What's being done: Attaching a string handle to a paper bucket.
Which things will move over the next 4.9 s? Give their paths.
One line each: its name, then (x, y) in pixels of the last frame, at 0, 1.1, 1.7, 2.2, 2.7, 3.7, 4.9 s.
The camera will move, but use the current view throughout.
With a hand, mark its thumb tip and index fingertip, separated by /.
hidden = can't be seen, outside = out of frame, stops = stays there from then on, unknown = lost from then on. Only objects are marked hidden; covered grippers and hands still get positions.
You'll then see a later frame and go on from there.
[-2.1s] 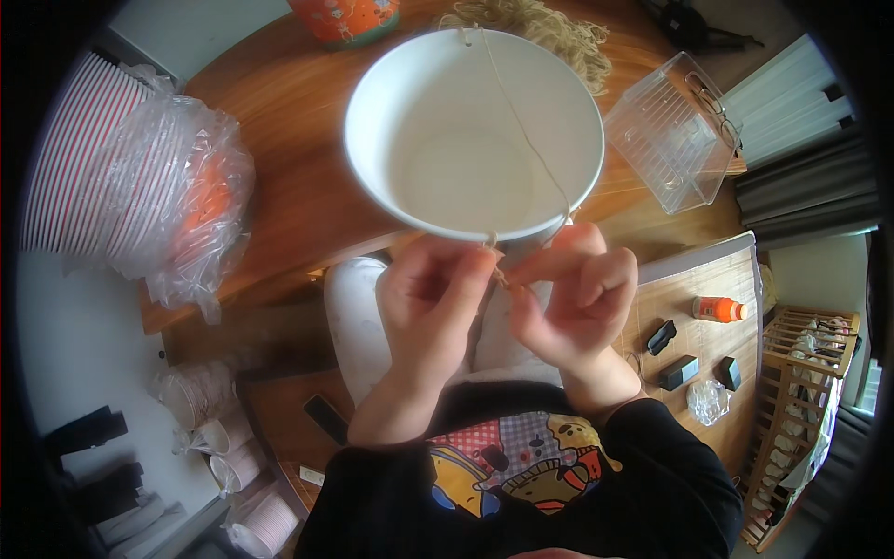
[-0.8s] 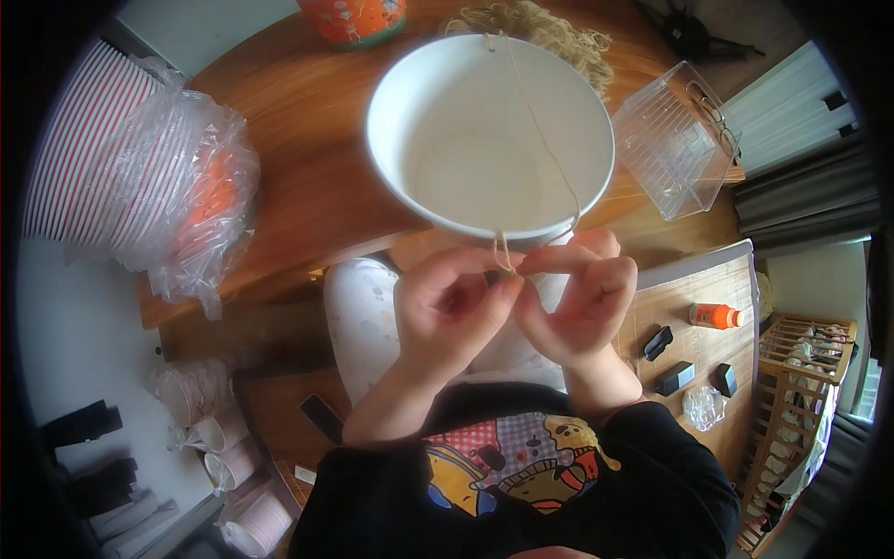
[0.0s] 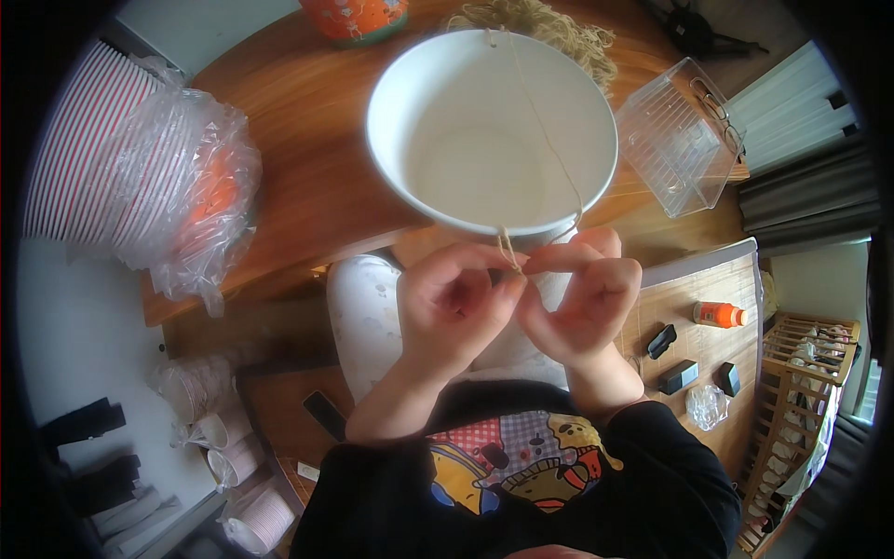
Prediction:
orange paper bucket: (492, 134) (491, 133) (491, 130) (499, 123) (489, 141) hidden outside
piece of twine: (566, 173) (567, 181) (567, 187) (559, 188) (553, 130) hidden hidden
left hand: (514, 283)/(512, 263) (497, 264)/(506, 252) (490, 245)/(504, 247) (470, 265)/(424, 212) (458, 252)/(442, 239) outside outside
right hand: (518, 277)/(577, 277) (534, 293)/(585, 309) (540, 301)/(583, 331) (534, 292)/(570, 305) (558, 255)/(586, 218) (442, 195)/(434, 112) (444, 190)/(438, 126)

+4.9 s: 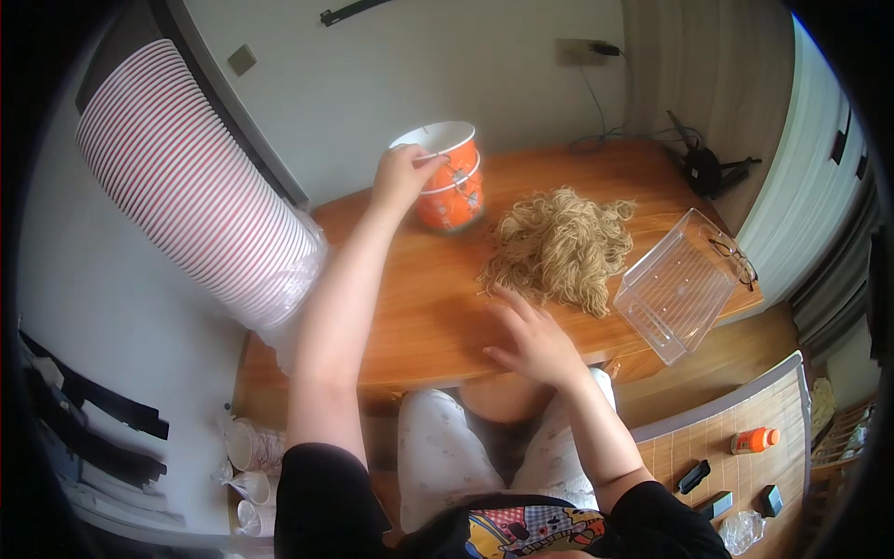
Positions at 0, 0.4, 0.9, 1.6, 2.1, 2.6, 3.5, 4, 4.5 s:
orange paper bucket: (443, 158) (444, 172) (446, 175) (458, 173) (459, 171) (451, 173) stops
orange paper bucket: hidden hidden hidden hidden hidden hidden hidden (108, 88) (130, 76)
left hand: (444, 161)/(428, 163) (463, 197)/(449, 179) (455, 197)/(444, 182) (491, 162)/(431, 139) (487, 161)/(435, 144) (494, 281)/(475, 228) (306, 490)/(284, 484) (152, 142)/(125, 108) (114, 99)/(125, 103)

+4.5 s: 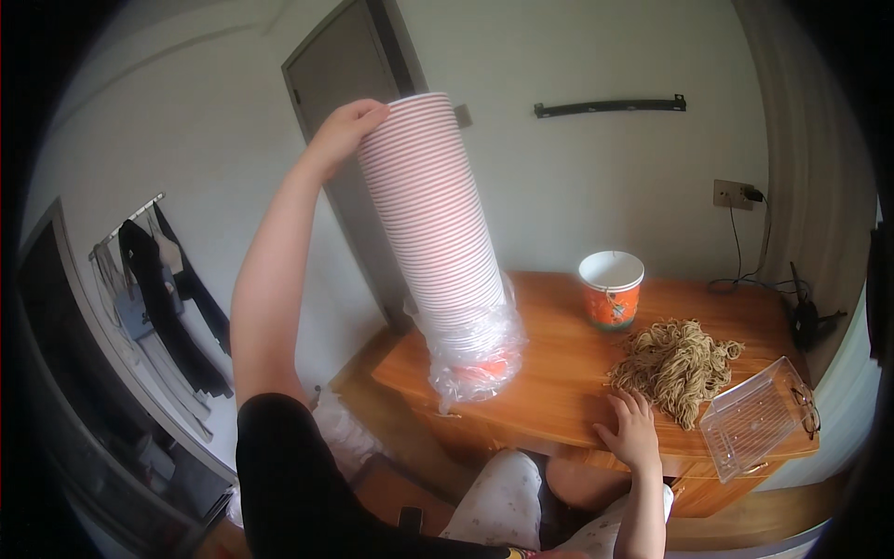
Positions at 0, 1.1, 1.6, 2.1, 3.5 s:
orange paper bucket: (407, 102) (355, 12) (606, 383) (573, 443) (573, 394)
left hand: (386, 110)/(391, 117) (303, 53)/(307, 52) (569, 444)/(574, 427) (495, 435)/(504, 388) (573, 460)/(507, 393)
right hand: (599, 428)/(613, 398) (601, 426)/(616, 395) (637, 483)/(691, 401) (570, 504)/(621, 430) (669, 409)/(677, 408)

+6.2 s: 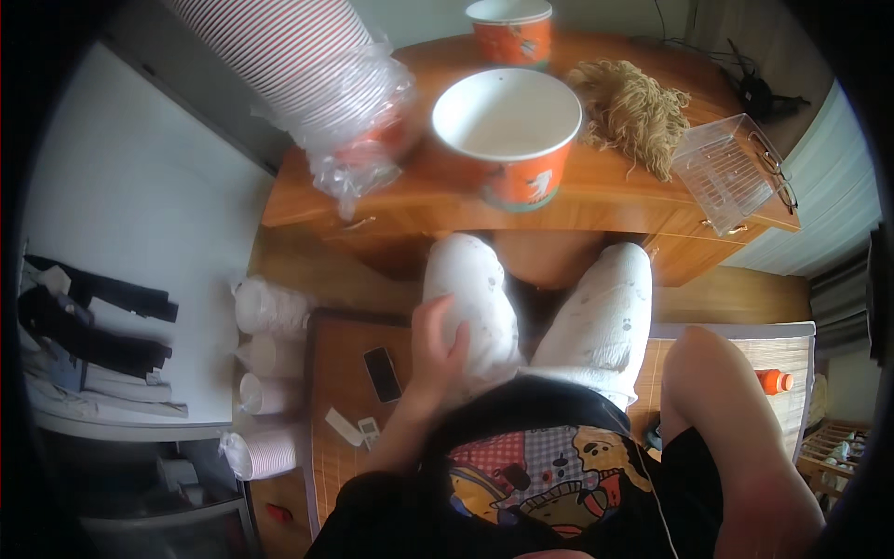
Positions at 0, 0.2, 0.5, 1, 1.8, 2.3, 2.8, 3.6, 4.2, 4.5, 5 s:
piece of twine: hidden (660, 542) (630, 492) (558, 337) (544, 313) (559, 279) (560, 274) (543, 273) (574, 278) (569, 283) (571, 286)
left hand: (462, 325)/(450, 299) (495, 336)/(487, 307) (570, 420)/(583, 393) (531, 330)/(527, 354) (543, 287)/(542, 314) (546, 262)/(555, 281) (557, 272)/(564, 280) (346, 473)/(341, 466) (347, 436)/(340, 420) (349, 436)/(341, 420) (340, 421)/(338, 403)

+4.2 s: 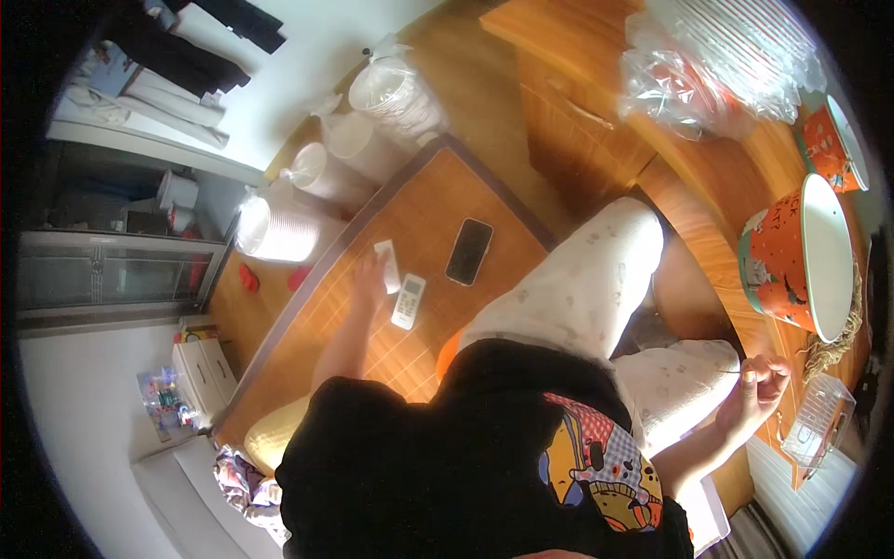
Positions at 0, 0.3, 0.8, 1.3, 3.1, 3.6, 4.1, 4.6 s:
piece of twine: (715, 372) (710, 372) (711, 379) (707, 372) (738, 360) (735, 365) (750, 368) (761, 338)
left hand: (377, 272)/(381, 253) (377, 273)/(382, 253) (384, 257)/(395, 238) (733, 347)/(730, 358) (759, 316)/(743, 323) (761, 314)/(761, 313) (767, 314)/(764, 310) (764, 329)/(761, 308)
right hand: (745, 373)/(768, 359) (739, 369)/(762, 357) (723, 375)/(749, 368) (709, 381)/(727, 377) unknown

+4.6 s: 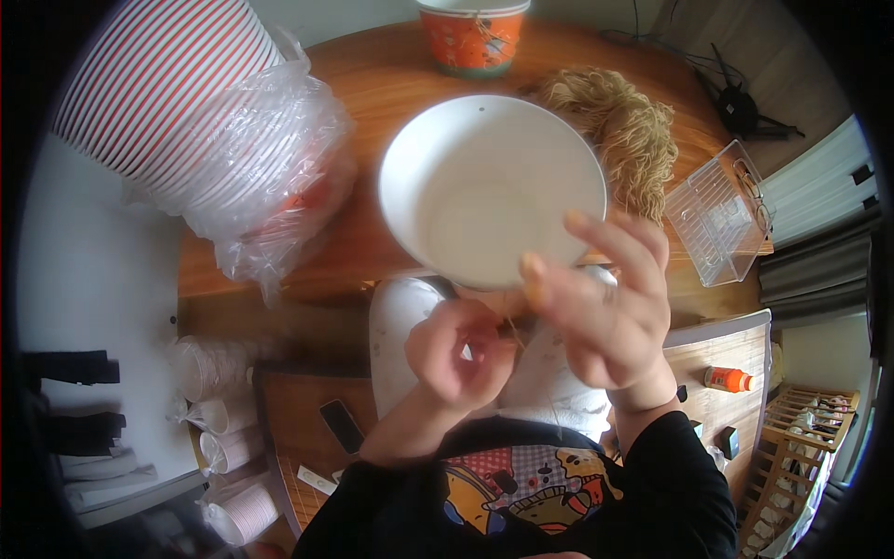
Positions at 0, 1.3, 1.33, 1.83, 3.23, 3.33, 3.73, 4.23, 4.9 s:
piece of twine: (518, 338) (512, 331) (514, 331) (510, 327) (489, 325) (491, 320) (505, 307) (514, 301) (519, 294)
left hand: (508, 332)/(493, 313) (510, 337)/(509, 324) (511, 339)/(509, 326) (506, 345)/(501, 330) (479, 341)/(472, 325) (474, 336)/(470, 321) (487, 332)/(481, 320) (493, 328)/(487, 312) (491, 341)/(496, 314)
right hand: (559, 319)/(528, 291) (515, 376)/(519, 355) (520, 369)/(523, 348) (521, 355)/(535, 335) (502, 360)/(499, 337) (502, 355)/(497, 333) (503, 344)/(497, 319) (509, 342)/(515, 319) (516, 333)/(523, 314)

